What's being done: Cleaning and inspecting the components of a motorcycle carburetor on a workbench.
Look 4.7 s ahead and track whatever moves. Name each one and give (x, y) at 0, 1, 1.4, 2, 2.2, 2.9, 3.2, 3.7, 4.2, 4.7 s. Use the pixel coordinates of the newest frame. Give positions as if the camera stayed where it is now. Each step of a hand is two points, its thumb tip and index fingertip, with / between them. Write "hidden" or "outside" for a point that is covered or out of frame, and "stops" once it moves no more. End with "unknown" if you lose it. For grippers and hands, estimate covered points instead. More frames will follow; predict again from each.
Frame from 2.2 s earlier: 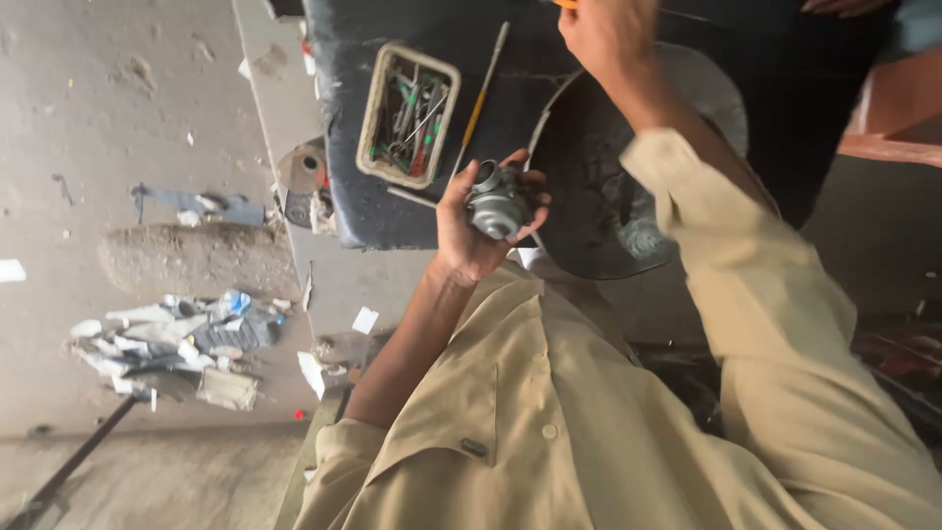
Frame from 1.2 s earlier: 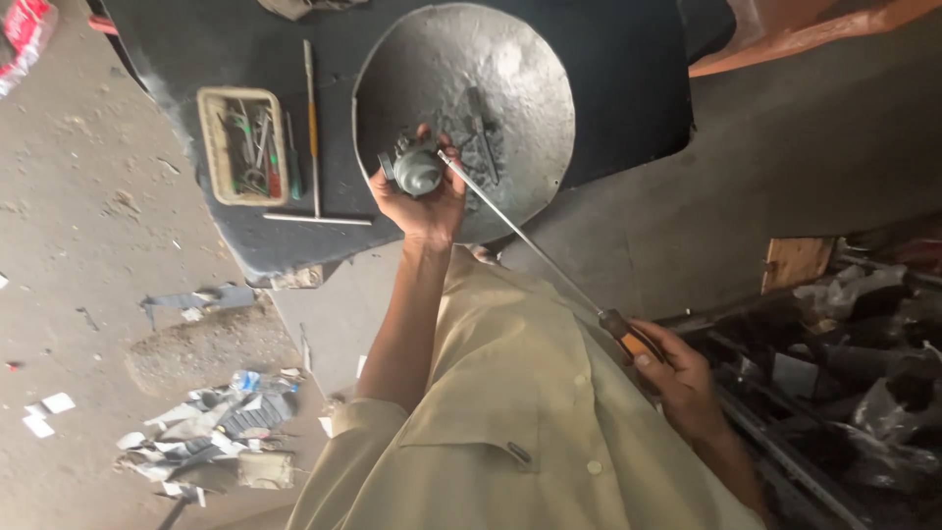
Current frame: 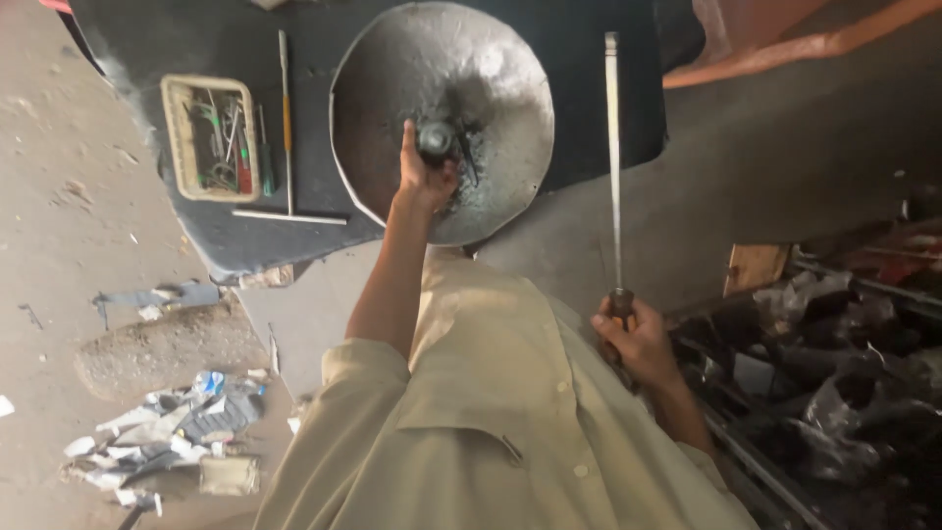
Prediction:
grey metal carburetor: (436, 140) (398, 108) (398, 108) (398, 108) (398, 108) (398, 108) (398, 108) (438, 133) (410, 116) (393, 107)
long screwdriver with orange and black handle: (617, 206) (367, 158) (549, 261) (348, 191) (348, 192) (377, 217) (545, 214) (525, 260) (503, 269) (505, 262)
left hand: (406, 127)/(445, 140) (267, 50)/(319, 111) outside/(56, 62) (375, 199)/(351, 197) (374, 200)/(351, 200) (456, 252)/(451, 219) (398, 126)/(410, 73) (434, 180)/(428, 138) (455, 145)/(403, 132) (449, 130)/(397, 128)
right hand: (598, 317)/(601, 318) (447, 241)/(449, 243) (542, 277)/(546, 255) (486, 226)/(493, 193) (490, 224)/(497, 190) (470, 269)/(476, 243) (565, 280)/(561, 273) (551, 347)/(549, 333) (550, 355)/(546, 324) (552, 349)/(549, 318)

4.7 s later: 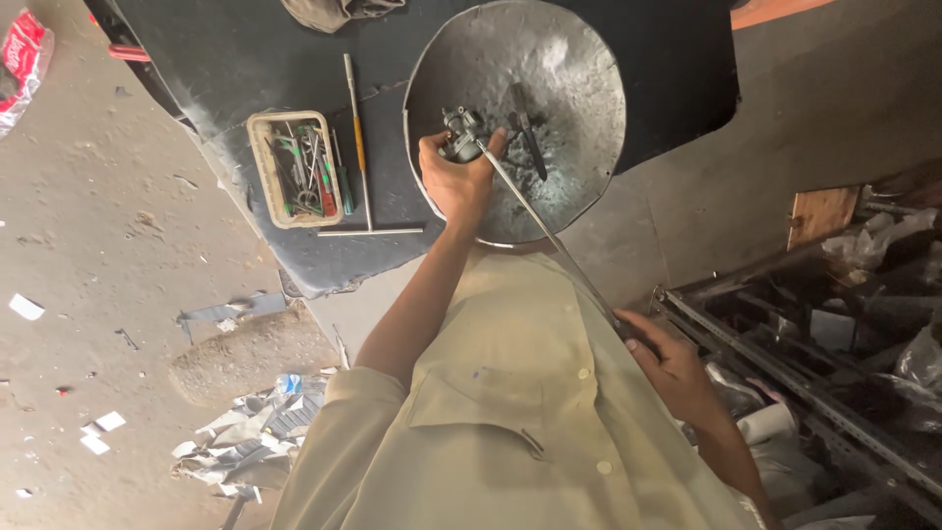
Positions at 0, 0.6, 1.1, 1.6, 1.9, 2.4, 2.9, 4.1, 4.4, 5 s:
grey metal carburetor: (462, 135) (476, 131) (462, 127) (462, 135) (460, 137) (448, 140) (444, 139) (448, 144) (457, 150) (472, 163)
long screwdriver with orange and black handle: (571, 261) (580, 264) (574, 242) (567, 233) (566, 232) (567, 238) (563, 239) (581, 218) (596, 221) (617, 169)
left hand: (503, 136)/(449, 140) (511, 130)/(460, 131) (494, 125)/(445, 130) (488, 132)/(444, 108) (487, 130)/(454, 111) (483, 136)/(454, 113) (480, 135)/(450, 114) (486, 139)/(457, 120) (489, 135)/(459, 120) (481, 147)/(448, 141)
right hand: (630, 344)/(622, 313) (649, 339)/(624, 322) (679, 324)/(670, 307) (649, 315)/(653, 297) (650, 307)/(644, 290) (639, 317)/(651, 297) (618, 323)/(646, 293) (669, 279)/(691, 250) (663, 272)/(711, 242) (734, 184)/(739, 144)

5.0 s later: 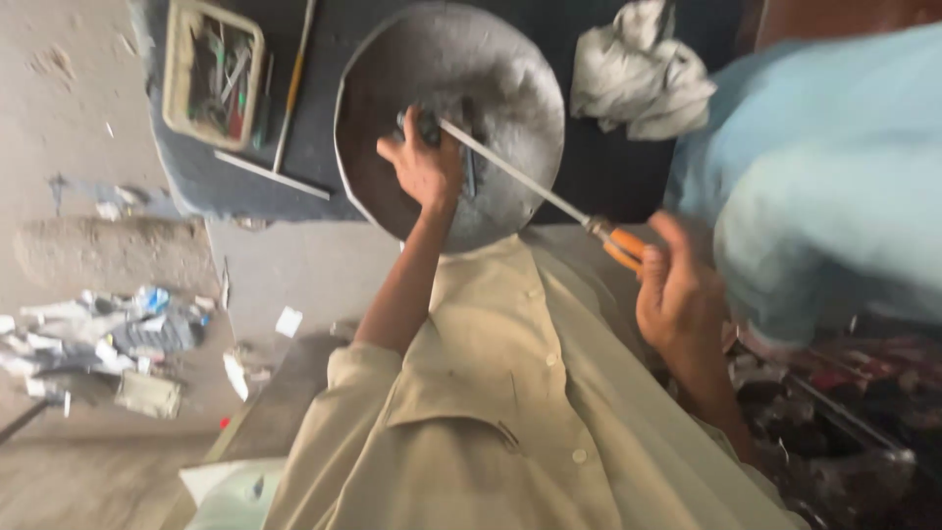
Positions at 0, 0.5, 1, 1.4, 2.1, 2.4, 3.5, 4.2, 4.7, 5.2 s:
grey metal carburetor: (422, 127) (425, 116) (427, 116) (434, 115) (446, 105) (458, 104) (462, 115) (456, 112) (467, 109) (459, 119)
long screwdriver with orange and black handle: (551, 197) (561, 197) (560, 204) (559, 196) (554, 219) (631, 174) (606, 7) (606, 7) (606, 7) (546, 199)
left hand: (445, 129)/(416, 108) (446, 119)/(418, 97) (450, 119)/(424, 96) (455, 118)/(428, 98) (470, 119)/(455, 81) (481, 127)/(473, 93) (467, 146)/(469, 95) (469, 134)/(456, 77) (487, 132)/(447, 51) (457, 89)/(473, 100)
right hand: (639, 253)/(655, 219) (631, 252)/(653, 216) (605, 267)/(643, 220) (611, 260)/(640, 220) (598, 295)/(618, 274) (648, 258)/(649, 247) (478, 133)/(475, 140) (578, 165)/(584, 163) (542, 196)/(551, 183) (525, 196)/(541, 195)

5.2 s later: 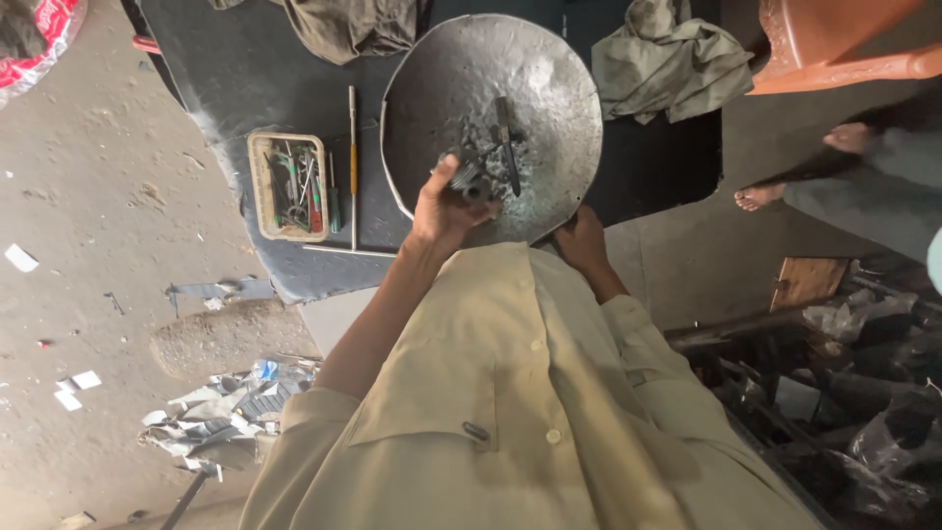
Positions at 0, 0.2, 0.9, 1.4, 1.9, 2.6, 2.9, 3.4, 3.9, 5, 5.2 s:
long screwdriver with orange and black handle: (571, 221) (599, 196) (568, 270) (554, 273) (569, 275) (587, 250) (591, 255) (598, 249) (611, 249) stops
left hand: (459, 160)/(477, 158) (459, 166)/(471, 154) (492, 197)/(466, 139) (492, 197)/(458, 136) (488, 194)/(465, 135) (483, 189)/(442, 167) (486, 193)/(444, 165) (491, 200)/(451, 170) stops
right hand: (551, 218)/(567, 211) (609, 225)/(602, 231) (659, 345)/(660, 308) (647, 338)/(645, 301) (672, 329)/(657, 318) (735, 288)/(706, 287) (707, 314)/(717, 294) (719, 303)/(738, 271) (724, 299)/(749, 269) (727, 289)/(772, 240) (725, 298)/(761, 252)

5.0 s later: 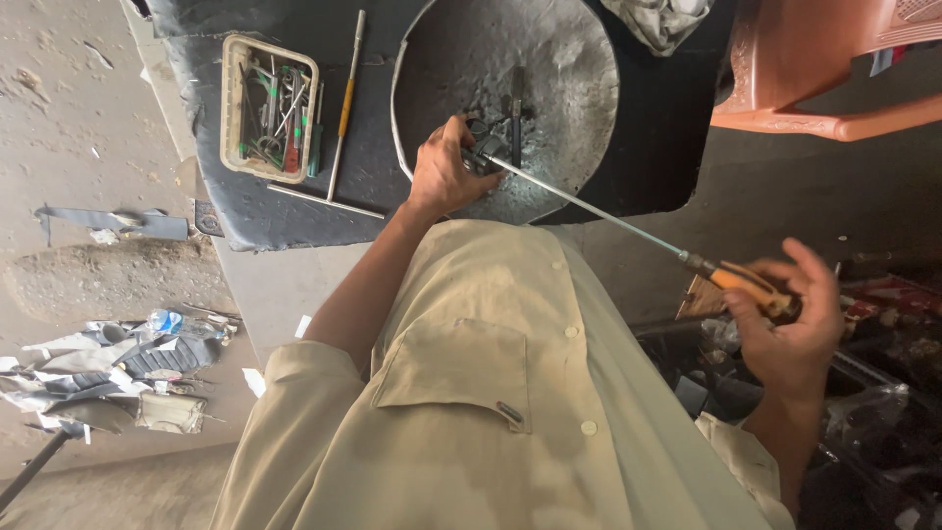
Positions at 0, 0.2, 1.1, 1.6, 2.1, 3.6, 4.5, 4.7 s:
grey metal carburetor: (475, 152) (479, 152) (476, 147) (476, 146) (477, 150) (483, 147) (508, 144) (509, 142)
long screwdriver with orange and black handle: (639, 231) (643, 234) (641, 229) (642, 230) (644, 233) (704, 165) (630, 129) (630, 129)
left hand: (499, 175)/(467, 140) (503, 173)/(467, 139) (498, 173)/(466, 128) (498, 170)/(465, 130) (499, 171)/(466, 133) (499, 173)/(469, 135) (529, 169)/(499, 128) (526, 162)/(504, 125)
right hand: (735, 288)/(782, 247) (734, 295)/(773, 257) (737, 287)/(761, 257) (745, 290)/(776, 249) (738, 285)/(786, 242) (730, 255)/(738, 239) (529, 159)/(531, 146) (523, 156)/(528, 146)

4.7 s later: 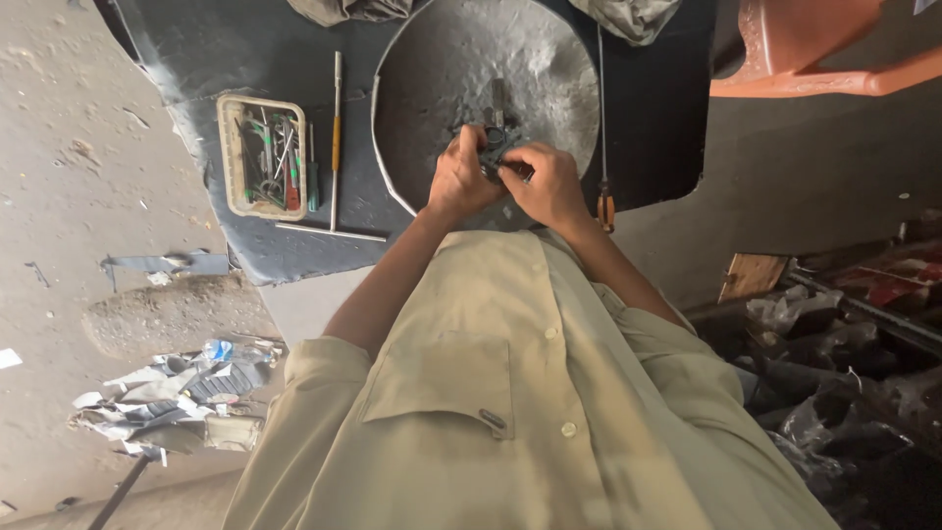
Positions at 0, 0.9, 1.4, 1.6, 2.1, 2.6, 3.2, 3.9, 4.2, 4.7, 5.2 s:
grey metal carburetor: (490, 155) (476, 161) (479, 148) (478, 146) (471, 146) (474, 150) stops
long screwdriver with orange and black handle: (603, 130) (603, 130) (639, 184) (610, 221) (593, 213) (596, 210) (595, 213) (599, 212) stops
left hand: (510, 172)/(482, 139) (503, 194)/(459, 117) (500, 179)/(467, 125) (500, 175)/(468, 119) (495, 175)/(460, 117) (494, 178)/(463, 116) (493, 179)/(465, 118) (495, 181)/(467, 122) stops
right hand: (502, 169)/(506, 158) (608, 157)/(619, 152) (650, 215)/(642, 212) (633, 234)/(632, 228) (619, 226)/(622, 220) (624, 220)/(628, 216) (614, 216)/(624, 212) (607, 213)/(622, 205) stops

